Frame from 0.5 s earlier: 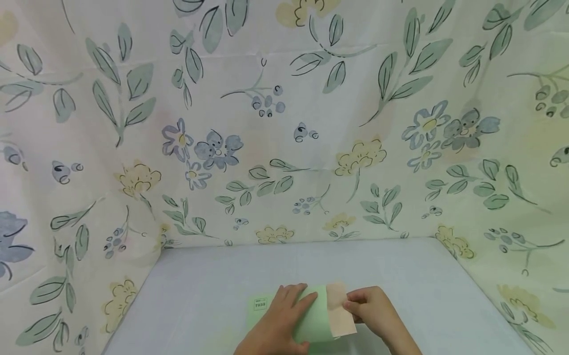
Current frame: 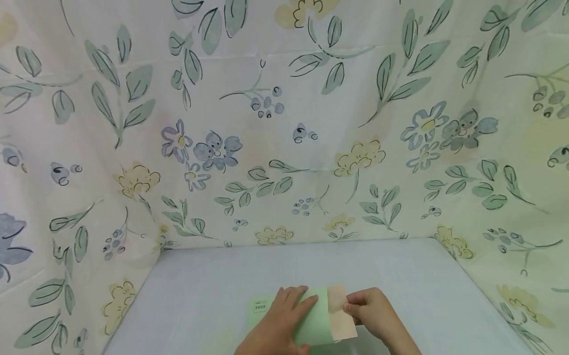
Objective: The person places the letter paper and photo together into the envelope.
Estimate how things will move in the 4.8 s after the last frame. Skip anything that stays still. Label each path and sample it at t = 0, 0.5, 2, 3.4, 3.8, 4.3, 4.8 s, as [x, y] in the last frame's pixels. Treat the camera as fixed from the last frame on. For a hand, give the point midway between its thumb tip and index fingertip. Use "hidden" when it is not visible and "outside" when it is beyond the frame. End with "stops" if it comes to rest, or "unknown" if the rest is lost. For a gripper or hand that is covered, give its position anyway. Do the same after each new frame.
right hand: [344, 309] [339, 304] [337, 303] [342, 308] [339, 314] [335, 319] [328, 310]

